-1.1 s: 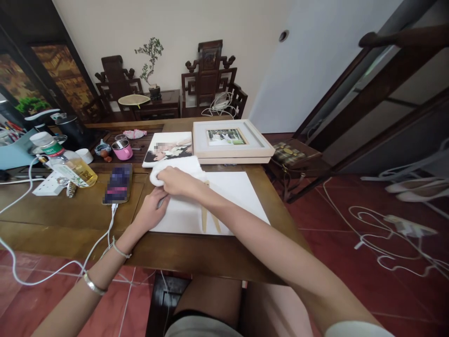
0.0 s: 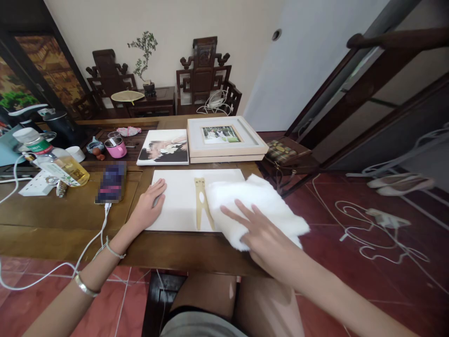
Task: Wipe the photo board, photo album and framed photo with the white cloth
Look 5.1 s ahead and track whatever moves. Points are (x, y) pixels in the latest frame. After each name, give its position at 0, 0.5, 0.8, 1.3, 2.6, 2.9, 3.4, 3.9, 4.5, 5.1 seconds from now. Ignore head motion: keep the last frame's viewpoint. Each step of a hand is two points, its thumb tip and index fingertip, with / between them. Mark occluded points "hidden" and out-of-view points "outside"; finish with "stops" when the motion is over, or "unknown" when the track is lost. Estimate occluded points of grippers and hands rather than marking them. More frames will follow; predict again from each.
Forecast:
white fluffy cloth: (254, 212) (238, 175) (272, 244) (244, 172) (257, 222) (252, 207) (239, 209) (218, 182) (217, 210) (214, 223)
right hand: (258, 245)/(247, 253) (243, 197)/(233, 204) (270, 280)/(269, 300) (247, 190)/(237, 197) (262, 255)/(251, 264) (254, 237)/(241, 243) (224, 232)/(220, 238) (213, 202)/(202, 204) (205, 235)/(202, 242) (193, 252)/(193, 253)

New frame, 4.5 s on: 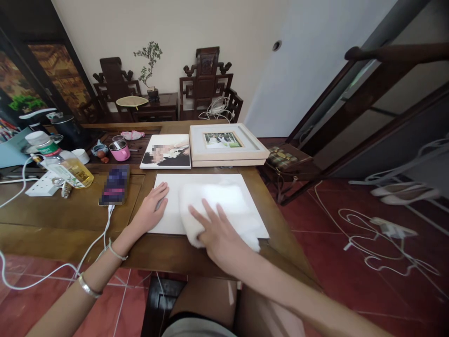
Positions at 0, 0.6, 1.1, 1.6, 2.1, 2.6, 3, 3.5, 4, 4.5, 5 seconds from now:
white fluffy cloth: (219, 214) (215, 227) (199, 182) (207, 219) (190, 203) (202, 182) (183, 171) (251, 196) (260, 182) (261, 222) (238, 181)
left hand: (169, 199)/(173, 188) (169, 199)/(173, 188) (169, 199)/(174, 188) (167, 200)/(173, 188) (160, 191)/(162, 177) (168, 199)/(174, 190) stops
right hand: (206, 239)/(203, 245) (194, 255)/(194, 257) (191, 196)/(182, 195) (194, 251)/(193, 255) (173, 231)/(171, 233) (193, 195)/(186, 198) (163, 189)/(164, 182) (255, 217)/(244, 225) (258, 201)/(252, 207) (254, 250)/(237, 254) (235, 195)/(223, 199)

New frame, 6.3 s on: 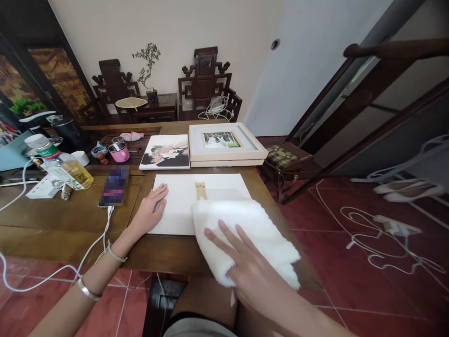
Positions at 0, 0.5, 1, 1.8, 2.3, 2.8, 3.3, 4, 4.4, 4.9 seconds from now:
white fluffy cloth: (244, 242) (219, 187) (218, 215) (208, 210) (201, 225) (200, 186) (209, 222) (194, 175) (259, 185) (255, 190)
right hand: (240, 274)/(232, 285) (208, 202)/(199, 203) (206, 241)/(199, 245) (191, 236)/(187, 236) (172, 249)/(174, 251) (183, 199)/(178, 199) (199, 253)/(187, 251) (177, 185)/(175, 189) (258, 201)/(251, 210) (253, 211)/(246, 217)

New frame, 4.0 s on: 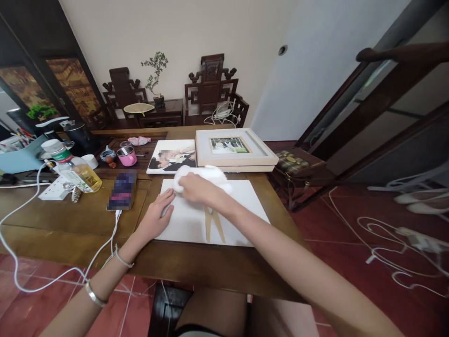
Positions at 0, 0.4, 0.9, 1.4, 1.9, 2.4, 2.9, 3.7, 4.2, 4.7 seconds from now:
white fluffy cloth: (202, 181) (271, 192) (266, 197) (284, 234) (259, 193) (285, 254) (249, 190) (247, 188) (258, 243) (236, 198)
right hand: (186, 190)/(183, 194) (270, 210)/(262, 218) (264, 220)/(257, 226) (282, 267)/(271, 277) (256, 212)/(248, 219) (289, 295)/(274, 305) (241, 205)/(230, 207) (237, 202)/(226, 203) (247, 273)/(242, 285) (221, 216)/(211, 214)

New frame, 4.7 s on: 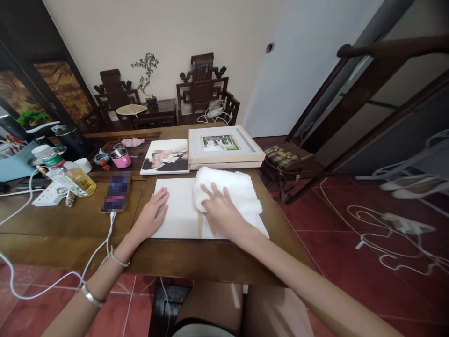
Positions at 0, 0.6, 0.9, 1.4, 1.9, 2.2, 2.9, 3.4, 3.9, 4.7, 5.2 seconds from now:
white fluffy cloth: (227, 194) (214, 190) (214, 215) (207, 189) (210, 231) (205, 193) (209, 195) (188, 179) (282, 170) (265, 230) (234, 180)
right hand: (213, 212)/(204, 210) (205, 207)/(195, 207) (190, 236)/(188, 235) (194, 205)/(186, 204) (194, 266)/(194, 271) (192, 211)/(186, 211) (202, 213)/(191, 213) (184, 193)/(179, 198) (280, 192)/(275, 207) (265, 262)/(250, 271) (232, 192)/(223, 198)

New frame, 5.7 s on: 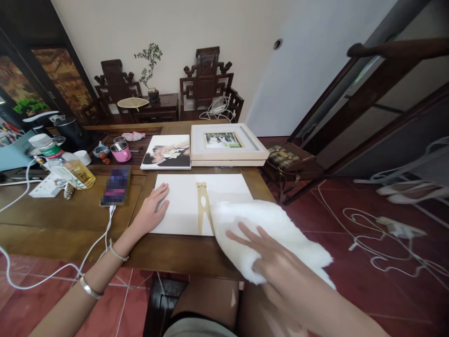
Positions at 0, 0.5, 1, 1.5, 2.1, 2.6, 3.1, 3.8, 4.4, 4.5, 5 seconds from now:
white fluffy cloth: (270, 242) (233, 190) (230, 208) (225, 209) (209, 181) (212, 226) (199, 200) (191, 192) (208, 192) (202, 182) (189, 175)
right hand: (272, 280)/(256, 288) (223, 206)/(213, 208) (221, 229)/(209, 231) (210, 234)/(201, 234) (193, 194)/(186, 190) (191, 259)/(189, 255) (175, 216)/(173, 215) (172, 209)/(169, 206) (201, 212)/(190, 210) (192, 196)/(183, 196) (176, 184)/(174, 187)

